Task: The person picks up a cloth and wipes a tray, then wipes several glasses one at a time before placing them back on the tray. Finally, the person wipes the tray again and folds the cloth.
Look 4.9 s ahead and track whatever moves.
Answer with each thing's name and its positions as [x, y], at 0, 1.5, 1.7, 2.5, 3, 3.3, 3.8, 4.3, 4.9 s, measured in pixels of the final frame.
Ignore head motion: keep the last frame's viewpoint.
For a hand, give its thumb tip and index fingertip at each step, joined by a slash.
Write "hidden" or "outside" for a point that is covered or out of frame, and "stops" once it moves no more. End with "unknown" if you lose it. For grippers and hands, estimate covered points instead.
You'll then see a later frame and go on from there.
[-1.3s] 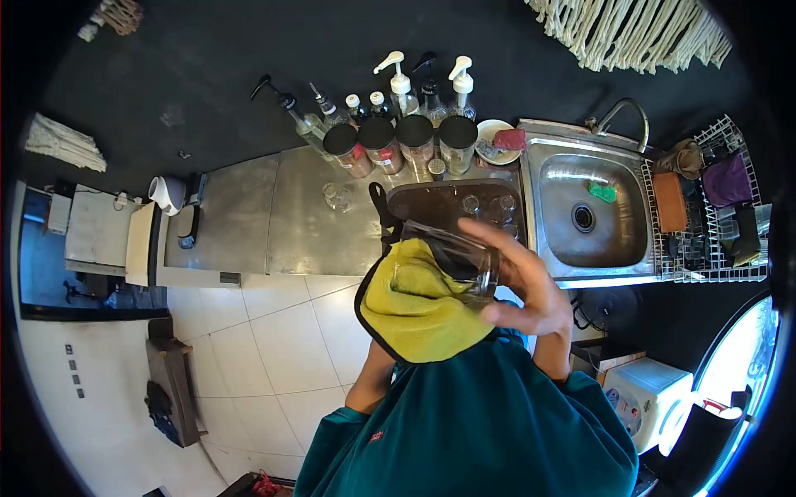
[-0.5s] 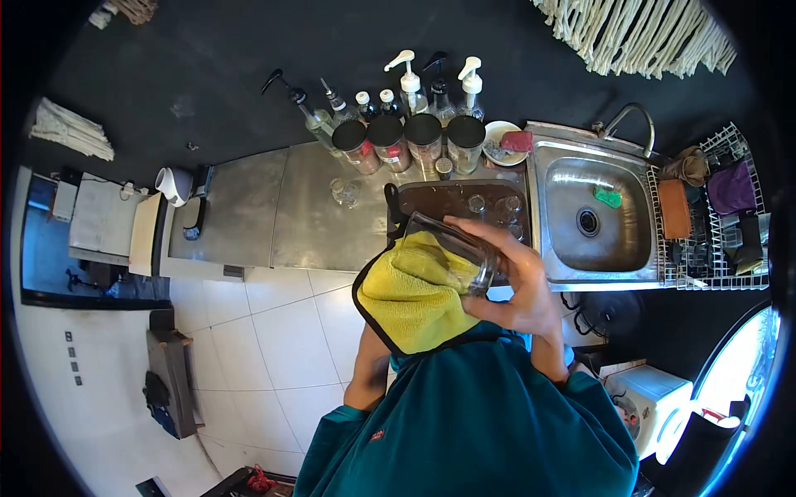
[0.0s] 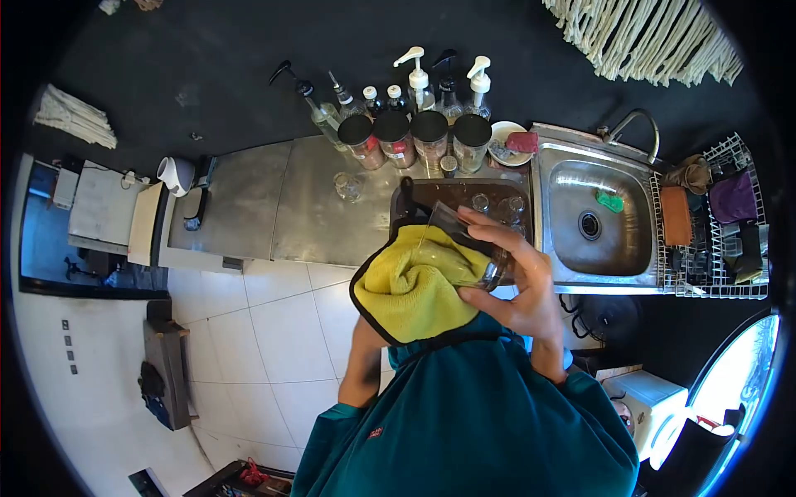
yellow cloth with dark edging: [413, 283] [431, 267] [435, 261] [430, 259] [429, 275] [422, 278] [452, 270] [429, 267] [418, 264]
clear drinking glass: [463, 246] [466, 225] [473, 226] [471, 222] [467, 232] [463, 237] [479, 237] [453, 233] [444, 230]
left hand: [427, 295]/[417, 247] [446, 261]/[441, 230] [461, 259]/[457, 229] [449, 253]/[449, 224] [456, 282]/[445, 243] [443, 282]/[431, 245] [472, 261]/[473, 245] [453, 270]/[451, 255] [444, 266]/[439, 243]
right hand: [466, 291]/[470, 226] [483, 260]/[481, 219] [477, 259]/[480, 193] [481, 258]/[480, 199] [477, 264]/[480, 209] [474, 288]/[477, 220] [486, 266]/[488, 222] [458, 242]/[457, 214] [460, 262]/[454, 217]

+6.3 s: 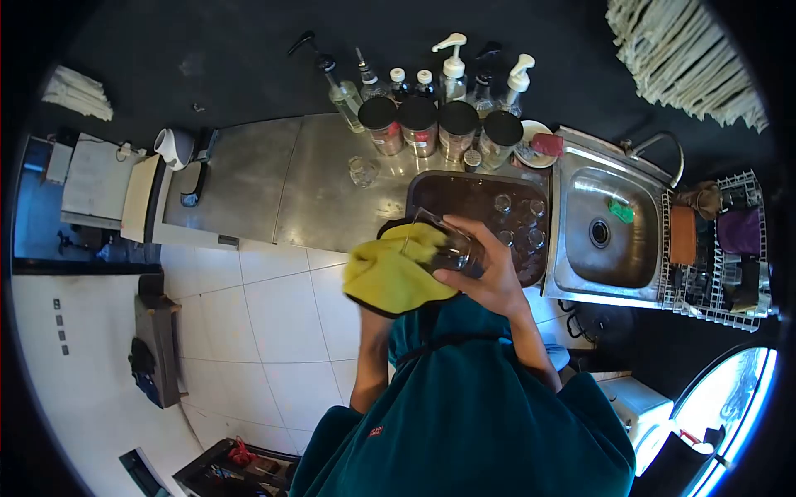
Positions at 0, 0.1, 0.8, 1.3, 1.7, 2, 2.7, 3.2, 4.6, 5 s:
yellow cloth with dark edging: [396, 270] [316, 267] [235, 290] [229, 262] [306, 237] [378, 240] [466, 282] [472, 307] [471, 295] [480, 293]
clear drinking glass: [443, 242] [433, 215] [354, 164] [361, 168] stops
clear drinking glass: [505, 237] [505, 237] [505, 237] [505, 237] [502, 235] [502, 233] [515, 254] [528, 273] [524, 262] [533, 260]
left hand: [412, 265]/[397, 241] [331, 260]/[300, 245] [234, 249]/[227, 239] [336, 216]/[329, 196] [424, 240]/[414, 208] [468, 259]/[457, 220] [489, 287]/[478, 243] [503, 311]/[484, 259] [495, 296]/[482, 242] [508, 292]/[496, 243]
right hand: [440, 272]/[449, 217] [427, 238]/[439, 199] [353, 172]/[352, 150] [383, 197]/[387, 166] [495, 245]/[510, 224] [501, 243]/[515, 225] [522, 296]/[534, 240] [547, 320]/[558, 258] [541, 308]/[555, 263] [546, 308]/[561, 227]

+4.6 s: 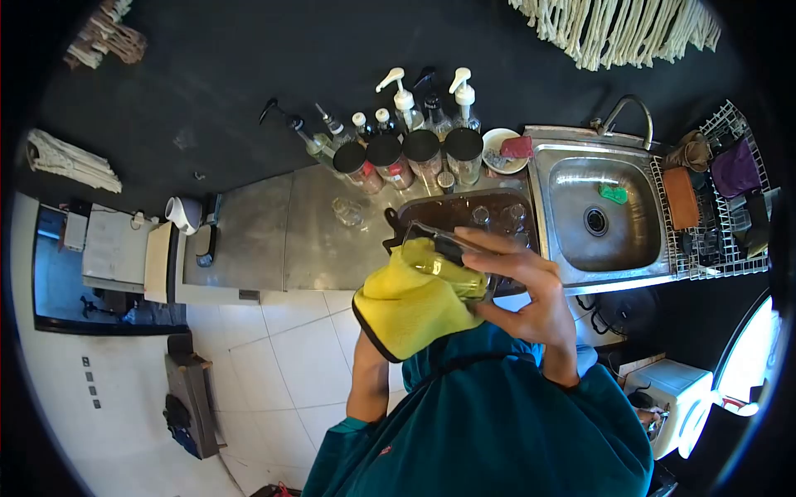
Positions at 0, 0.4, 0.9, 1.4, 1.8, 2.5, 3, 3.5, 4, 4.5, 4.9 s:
yellow cloth with dark edging: [410, 299] [424, 298] [419, 307] [430, 294] [424, 287] [433, 298] [426, 288] [421, 292] [434, 288] [432, 291] [427, 302]
clear drinking glass: [448, 261] [439, 247] [432, 246] [474, 245] [452, 304] [471, 301] [455, 274] [485, 253] [432, 239] [440, 277] [471, 295]
left hand: [431, 297]/[415, 252] [451, 293]/[431, 250] [448, 305]/[433, 261] [457, 290]/[439, 241] [472, 293]/[446, 238] [475, 302]/[459, 261] [466, 289]/[464, 262] [456, 296]/[448, 257] [478, 292]/[477, 266] [483, 299]/[482, 268] [472, 304]/[451, 255]
right hand: [481, 302]/[467, 254] [474, 299]/[475, 221] [474, 307]/[463, 253] [484, 282]/[485, 229] [478, 287]/[475, 245] [482, 301]/[482, 224] [480, 298]/[477, 228] [484, 297]/[464, 252] [490, 281]/[491, 231] [492, 279]/[496, 224] [484, 300]/[490, 228]

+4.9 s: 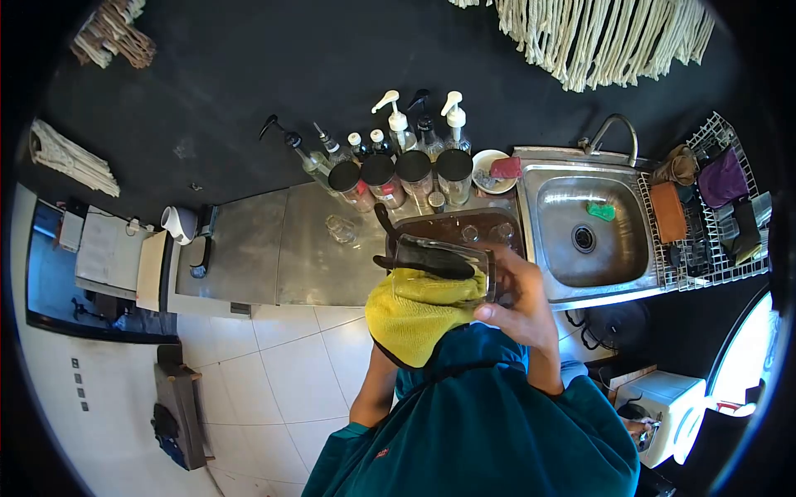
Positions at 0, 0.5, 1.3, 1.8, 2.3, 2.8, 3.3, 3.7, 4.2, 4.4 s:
yellow cloth with dark edging: [417, 312] [409, 310] [410, 300] [404, 301] [401, 273] [402, 264] [423, 295] [413, 292] [349, 275] [333, 280]
clear drinking glass: [443, 271] [435, 273] [436, 264] [439, 273] [449, 269] [479, 271] [450, 269] [436, 262] [378, 260] [334, 234]
left hand: [458, 315]/[439, 268] [443, 302]/[431, 273] [446, 292]/[432, 260] [419, 284]/[415, 262] [417, 276]/[409, 241] [452, 292]/[439, 251] [414, 271]/[435, 251] [449, 281]/[431, 251] [362, 266]/[367, 252] [339, 272]/[340, 260]
right hand: [469, 308]/[475, 243] [466, 312]/[448, 265] [450, 312]/[453, 242] [444, 314]/[454, 251] [450, 312]/[462, 235] [454, 306]/[491, 243] [433, 298]/[456, 249] [418, 283]/[446, 218] [346, 277]/[366, 224] [321, 249]/[344, 212]

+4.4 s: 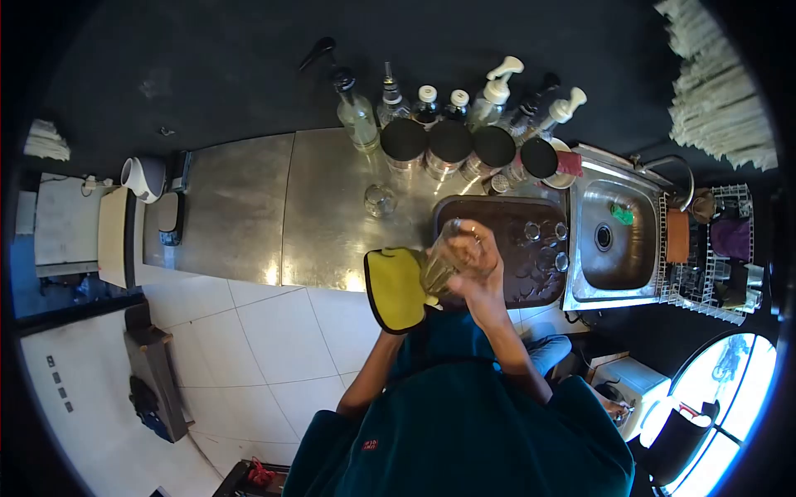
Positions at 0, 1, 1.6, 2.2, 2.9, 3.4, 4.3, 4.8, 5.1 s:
yellow cloth with dark edging: [399, 288] [274, 263] [304, 302] [481, 318] [540, 332] [550, 339] [552, 336] [571, 351] [574, 348]
clear drinking glass: [450, 257] [366, 184] [372, 191] stops
clear drinking glass: [530, 231] [530, 231] [530, 231] [523, 235] [568, 307] [573, 314] [570, 323] [592, 317] [595, 312]
left hand: [411, 279]/[405, 260] [289, 266]/[269, 252] [337, 315]/[312, 297] [518, 319]/[504, 294] [557, 322]/[558, 307] [576, 329]/[562, 305] [555, 338]/[550, 304] [584, 335]/[581, 304] [592, 334]/[584, 304]
right hand: [438, 284]/[461, 224] [372, 212]/[368, 181] [383, 235]/[387, 188] [527, 241]/[539, 220] [584, 343]/[594, 305] [591, 347]/[591, 313] [577, 365]/[602, 328] [609, 360]/[629, 326] [620, 341]/[628, 298]

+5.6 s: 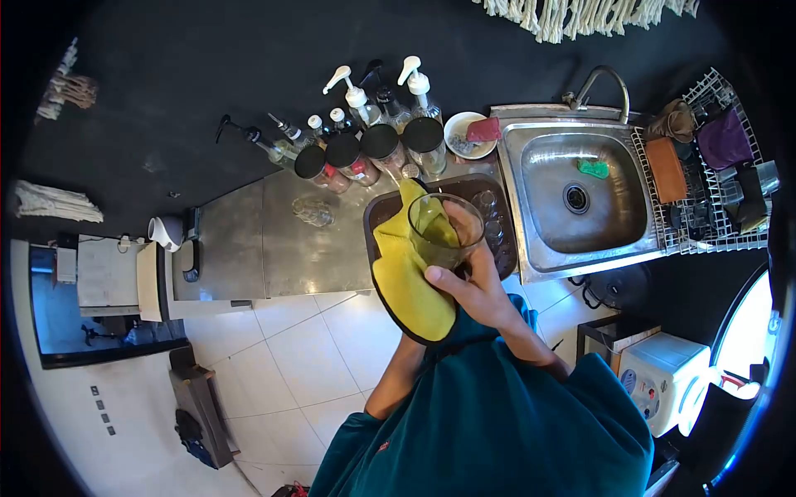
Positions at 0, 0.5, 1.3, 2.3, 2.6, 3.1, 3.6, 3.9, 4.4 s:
yellow cloth with dark edging: [412, 271] [390, 260] [405, 290] [407, 294] [403, 292] [405, 284] [405, 285] [403, 293] [396, 302]
clear drinking glass: [445, 231] [454, 247] [446, 241] [426, 247] [432, 239] [437, 234] [443, 234] [439, 242] [424, 253]
left hand: [462, 261]/[447, 232] [445, 276]/[432, 242] [432, 280]/[412, 247] [423, 292]/[403, 249] [421, 282]/[402, 243] [439, 277]/[427, 237] [438, 273]/[427, 235] [415, 279]/[404, 246] [431, 296]/[411, 255]
right hand: [427, 270]/[445, 204] [436, 288]/[456, 218] [463, 257]/[458, 212] [455, 267]/[443, 210] [453, 285]/[446, 225] [453, 267]/[455, 208] [451, 278]/[453, 207] [454, 284]/[450, 216] [448, 292]/[441, 231]

